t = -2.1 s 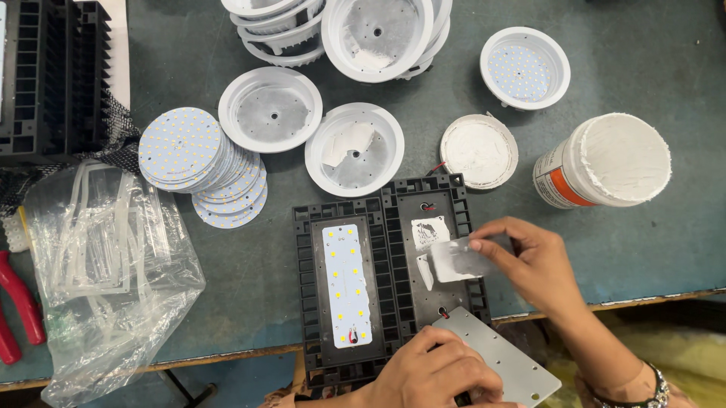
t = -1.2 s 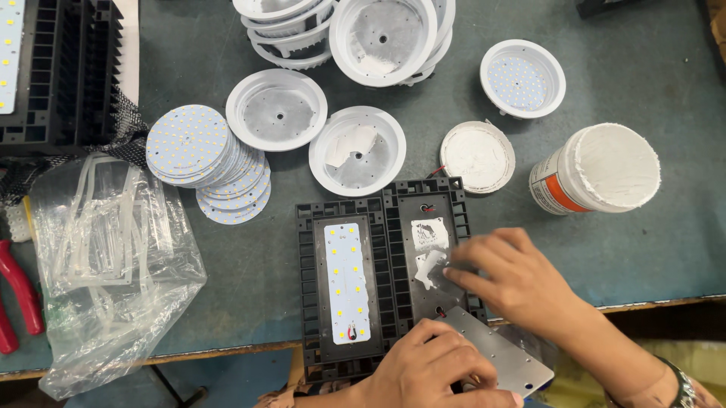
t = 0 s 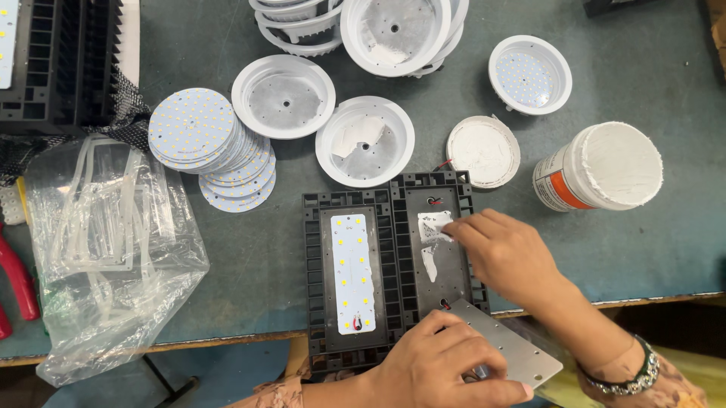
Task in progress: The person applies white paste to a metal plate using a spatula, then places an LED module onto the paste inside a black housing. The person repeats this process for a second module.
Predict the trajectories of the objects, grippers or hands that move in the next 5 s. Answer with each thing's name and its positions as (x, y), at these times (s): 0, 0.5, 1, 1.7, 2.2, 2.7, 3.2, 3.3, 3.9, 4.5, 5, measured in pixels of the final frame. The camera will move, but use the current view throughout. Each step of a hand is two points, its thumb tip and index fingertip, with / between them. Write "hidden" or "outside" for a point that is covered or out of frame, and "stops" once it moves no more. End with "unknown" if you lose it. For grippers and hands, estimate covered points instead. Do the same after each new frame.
flat metal spatula: (438, 231) (434, 232) (442, 254) (439, 265) (494, 256) (668, 183) (649, 183) (655, 187) (695, 185) (449, 274) (438, 287)
rectangular metal LED plate: (500, 347) (501, 348) (502, 349) (501, 346) (504, 356) (515, 357) (520, 355) (521, 357) (519, 358) (494, 362) (493, 369)
left hand: (496, 397)/(515, 392) (499, 398)/(516, 393) (498, 397)/(516, 394) (497, 394)/(515, 395) (509, 405)/(523, 407) (522, 401)/(535, 406) (536, 400)/(529, 405) (534, 402)/(529, 405) outside outside outside
right hand: (469, 243)/(451, 228) (465, 239)/(444, 222) (473, 276)/(446, 252) (468, 286)/(443, 266) (530, 272)/(521, 255) (678, 186)/(682, 172) (660, 182)/(652, 174) (667, 186)/(659, 178) (716, 187)/(718, 176) (470, 290)/(450, 268) (453, 318)/(435, 294)

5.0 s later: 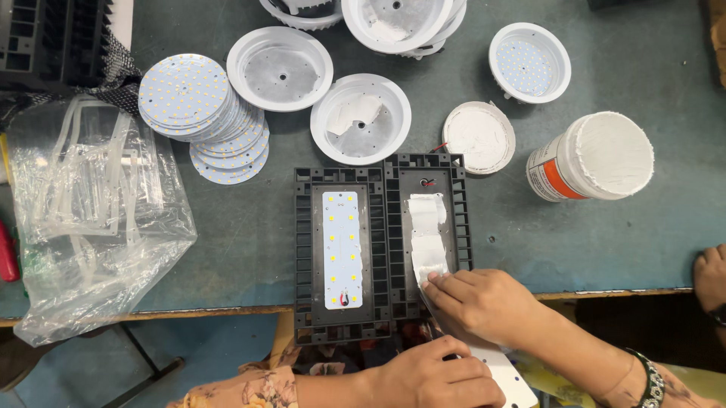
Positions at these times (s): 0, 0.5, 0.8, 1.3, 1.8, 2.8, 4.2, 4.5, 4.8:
flat metal spatula: (433, 275) (431, 233) (443, 280) (641, 153) (600, 171) (647, 185) (444, 234) (452, 255) (467, 262)
left hand: (489, 404)/(489, 398) (487, 407)/(477, 403) (486, 404)/(481, 403) (489, 400)/(488, 402) (483, 387)/(481, 391) outside (487, 405)/(487, 403) outside/(488, 404) outside/(485, 403)
right hand: (447, 307)/(431, 283) (459, 249)/(437, 234) (467, 308)/(447, 282) (648, 161)/(646, 148) (604, 182)/(593, 170) (668, 193)/(667, 179) (461, 261)/(444, 236) (465, 281)/(444, 257) (486, 289)/(467, 265)

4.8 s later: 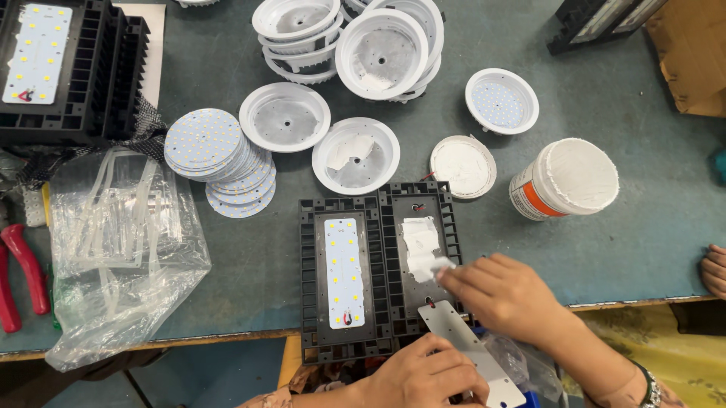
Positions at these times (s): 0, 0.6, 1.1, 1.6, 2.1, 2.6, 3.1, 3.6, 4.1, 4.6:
flat metal spatula: (444, 269) (413, 242) (420, 238) (432, 281) (436, 289) (458, 293) (442, 303) (440, 305) (443, 310) (444, 312)
left hand: (478, 401)/(471, 396) (481, 402)/(470, 393) (480, 399)/(472, 392) (486, 406)/(477, 396) (479, 402)/(478, 401) (479, 407)/(484, 406) (468, 405)/(477, 399) outside/(475, 401) (467, 398)/(473, 398) (464, 389)/(470, 393)
right hand: (463, 292)/(444, 271) (440, 251)/(418, 243) (450, 250)/(428, 236) (455, 306)/(430, 285) (463, 318)/(441, 294) (493, 306)/(477, 292) (466, 314)/(449, 302) (464, 320)/(445, 308) (473, 327)/(447, 313) (475, 330)/(450, 313)

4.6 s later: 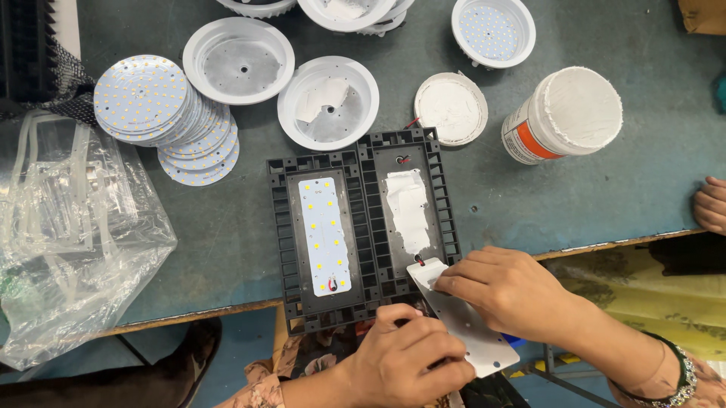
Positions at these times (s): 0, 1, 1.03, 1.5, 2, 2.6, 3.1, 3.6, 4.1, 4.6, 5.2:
flat metal spatula: (436, 281) (442, 286) (443, 286) (447, 287) (467, 281) (460, 303) (460, 314) (473, 326) (661, 139) (572, 115) (619, 116)
left hand: (456, 364)/(463, 370) (460, 350)/(450, 370) (460, 350)/(450, 369) (462, 345)/(442, 360) (460, 349)/(444, 360) (465, 353)/(450, 361) (465, 351)/(450, 366) (468, 356)/(451, 364) (461, 346)/(458, 353) (471, 350)/(466, 351) (469, 348)/(465, 352)
right hand: (469, 299)/(442, 283) (479, 306)/(449, 288) (479, 306)/(449, 289) (480, 308)/(452, 291) (512, 303)/(488, 284) (504, 323)/(471, 304) (489, 339)/(470, 318) (523, 356)/(480, 327) (673, 137)/(680, 119) (575, 113)/(578, 102) (629, 110)/(614, 109)

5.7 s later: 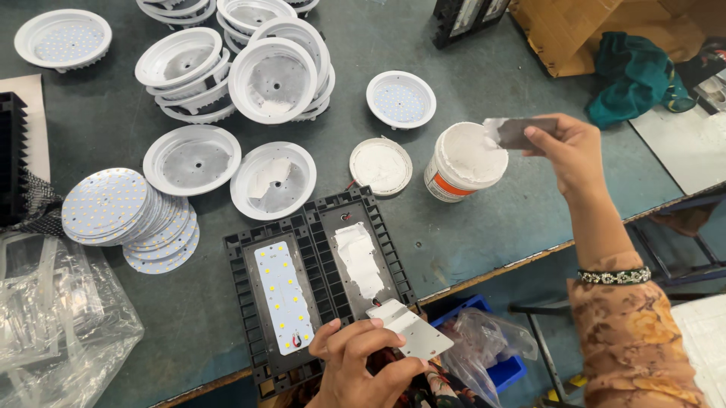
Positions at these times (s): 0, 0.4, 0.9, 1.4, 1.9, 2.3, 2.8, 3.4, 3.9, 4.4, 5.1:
flat metal spatula: (522, 134) (518, 172) (501, 235) (447, 332) (444, 352) (457, 347) (444, 339) (451, 360) (463, 383) (457, 302) (454, 326)
left hand: (423, 372)/(416, 374) (418, 369)/(418, 372) (423, 368)/(391, 368) (425, 368)/(393, 366) (422, 366)/(396, 366) (421, 365)/(396, 366) (423, 365)/(397, 364) (429, 369)/(396, 359) stops
right hand: (528, 131)/(526, 124) (527, 167)/(523, 164) (530, 233)/(523, 228) (478, 325)/(473, 322) (475, 350)/(469, 346) (496, 337)/(487, 330) (473, 339)/(467, 327) (485, 359)/(475, 349) (509, 381)/(499, 369) (472, 300)/(466, 291) (475, 315)/(469, 314)

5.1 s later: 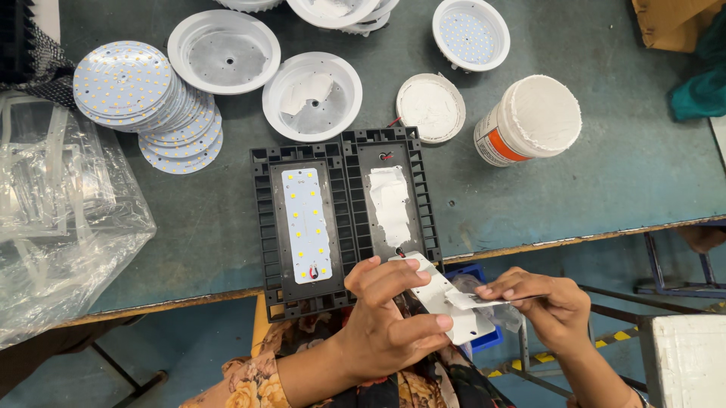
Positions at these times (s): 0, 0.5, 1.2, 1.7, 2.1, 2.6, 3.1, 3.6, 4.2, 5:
flat metal spatula: (485, 300) (495, 312) (509, 343) (487, 278) (491, 306) (473, 277) (461, 295) (468, 307) (503, 340) (462, 300)
left hand: (451, 331)/(442, 324) (449, 327)/(444, 323) (450, 330)/(441, 323) (449, 332)/(446, 323) (454, 334)/(442, 323) (448, 327)/(442, 317) (449, 329)/(437, 312) (452, 334)/(436, 311) (448, 330)/(434, 313) (452, 331)/(440, 315)
right hand: (512, 295)/(507, 293) (526, 308)/(520, 305) (551, 339)/(547, 339) (508, 282)/(502, 272) (522, 308)/(518, 304) (492, 280)/(487, 273) (488, 289)/(483, 292) (498, 296)/(492, 302) (539, 317)/(535, 323) (490, 294)/(483, 293)

